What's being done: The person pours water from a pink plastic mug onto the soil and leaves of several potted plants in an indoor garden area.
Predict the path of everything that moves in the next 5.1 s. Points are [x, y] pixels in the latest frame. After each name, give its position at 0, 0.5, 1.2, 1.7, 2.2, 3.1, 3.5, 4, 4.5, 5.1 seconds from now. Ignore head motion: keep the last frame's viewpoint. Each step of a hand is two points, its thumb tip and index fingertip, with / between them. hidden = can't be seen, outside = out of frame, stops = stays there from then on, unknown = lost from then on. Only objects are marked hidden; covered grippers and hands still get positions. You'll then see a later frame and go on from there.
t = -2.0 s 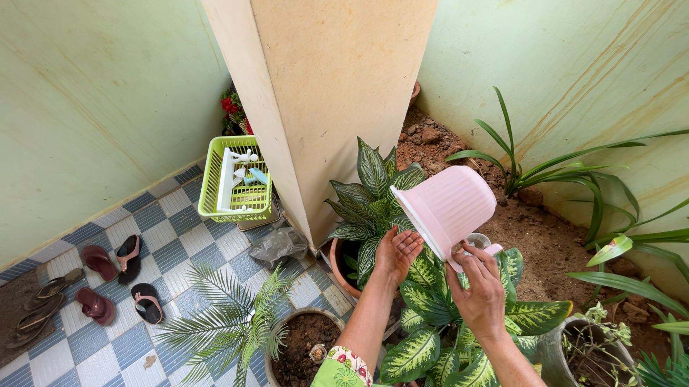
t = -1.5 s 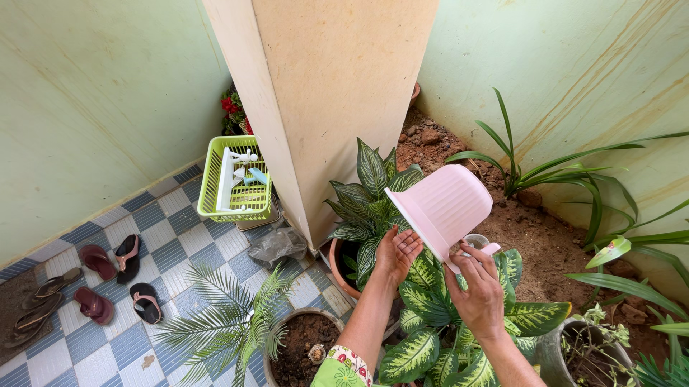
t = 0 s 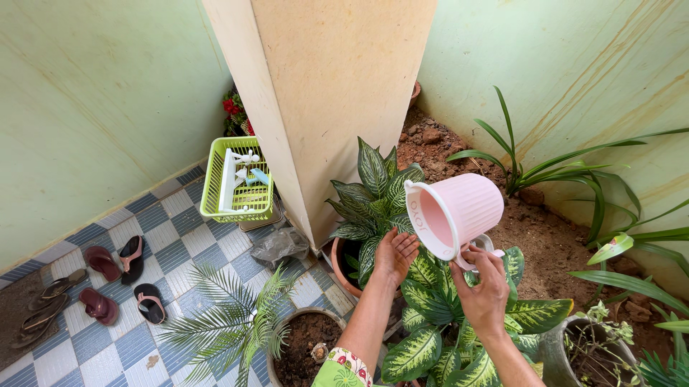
pink plastic mug: [454, 214] [445, 209] [453, 215] [456, 218] [455, 217] [444, 211] [453, 218] [466, 226] [459, 224] [457, 218]
left hand: [392, 230]/[409, 233] [393, 228]/[409, 232] [389, 230]/[406, 234] [389, 234]/[389, 242] [391, 232]/[407, 237] [393, 230]/[410, 234] [390, 231]/[407, 235] [387, 231]/[400, 237] [389, 232]/[404, 238] [390, 231]/[407, 236]
right hand: [453, 265]/[462, 255] [447, 269]/[452, 259] [456, 262]/[466, 257] [461, 264]/[472, 257] [452, 269]/[462, 261] [446, 273]/[452, 262] [458, 266]/[468, 261] [475, 264]/[481, 263] [462, 270]/[473, 267] [453, 269]/[464, 263]

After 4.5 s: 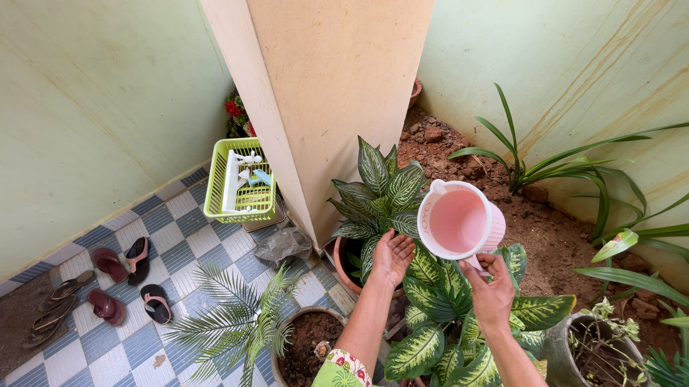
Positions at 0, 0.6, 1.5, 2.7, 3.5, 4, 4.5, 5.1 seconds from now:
pink plastic mug: [460, 220] [457, 214] [459, 223] [453, 213] [445, 213] [443, 213] [458, 224] [453, 218]
right hand: [464, 266]/[475, 263] [454, 265]/[465, 259] [469, 263]/[478, 257] [449, 264]/[461, 256] [445, 269]/[452, 261] [443, 270]/[451, 261] [473, 260]/[478, 259] [462, 261]/[470, 256]

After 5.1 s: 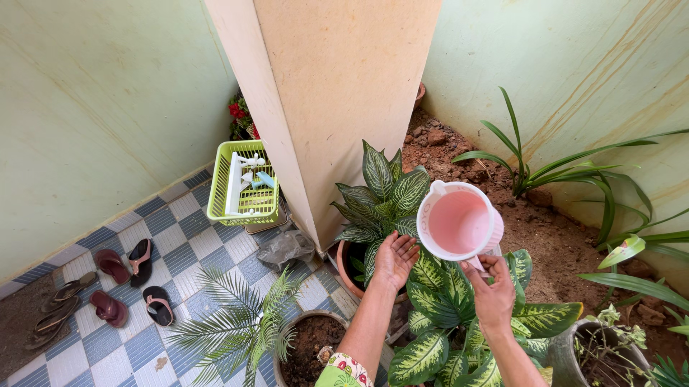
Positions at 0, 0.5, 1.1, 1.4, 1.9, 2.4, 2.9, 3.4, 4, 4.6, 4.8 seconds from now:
pink plastic mug: [459, 221] [452, 215] [446, 214] [443, 214] [443, 216] [458, 223] [448, 229] [448, 221] [446, 219] stops
right hand: [467, 265]/[475, 260] [450, 269]/[461, 260] [445, 272]/[454, 262] [444, 274]/[450, 265] [442, 273]/[451, 264] [473, 263]/[479, 259] [451, 271]/[461, 265] [447, 273]/[457, 265] [443, 276]/[451, 267] stops

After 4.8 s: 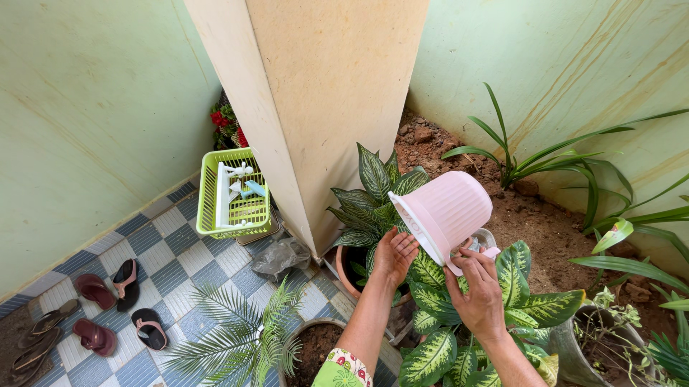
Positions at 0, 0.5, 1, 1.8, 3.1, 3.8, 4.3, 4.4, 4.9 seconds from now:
pink plastic mug: [445, 214] [441, 213] [432, 210] [425, 215] [441, 214] stops
left hand: [392, 229]/[407, 233] [385, 234]/[384, 239] [372, 237]/[375, 243] [366, 244]/[371, 241] [380, 240]/[385, 243] stops

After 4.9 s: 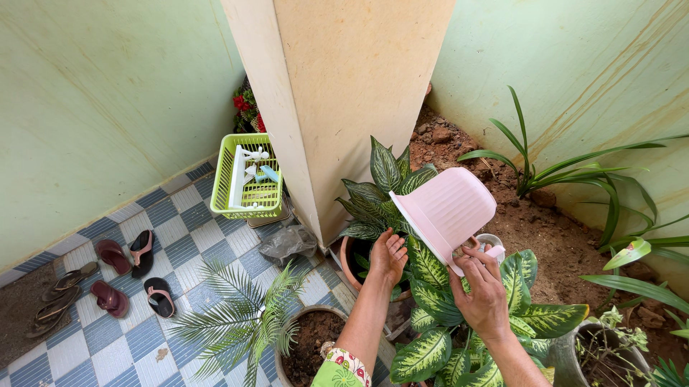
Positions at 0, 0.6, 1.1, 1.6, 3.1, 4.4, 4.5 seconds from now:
pink plastic mug: [446, 211] [447, 211] [462, 225] [502, 254] [601, 344] [630, 366] [626, 365]
left hand: [389, 230]/[396, 236] [389, 231]/[398, 236] [394, 237]/[404, 242] [418, 249]/[430, 254] [462, 300]/[468, 307] [480, 307]/[481, 313] [479, 307]/[481, 313]
right hand: [451, 273]/[456, 263] [452, 274]/[458, 265] [472, 271]/[481, 264] [508, 302]/[517, 298] outside outside outside

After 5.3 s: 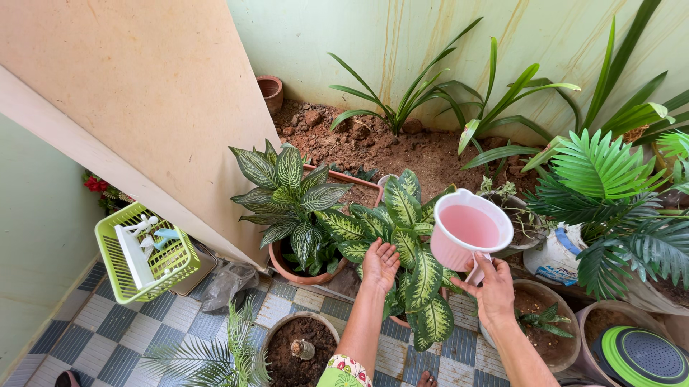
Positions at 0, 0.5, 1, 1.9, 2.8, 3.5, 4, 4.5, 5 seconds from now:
pink plastic mug: [469, 229] [468, 220] [457, 225] [444, 228] [459, 233] [460, 227] [458, 225] [450, 225] [446, 223]
right hand: [480, 254]/[481, 257] [460, 260]/[468, 261] [450, 274]/[461, 273] [444, 284]/[453, 279] [466, 268]/[473, 266] [458, 271]/[466, 268] [451, 273]/[462, 273] [445, 277]/[455, 275] [443, 279]/[454, 279]

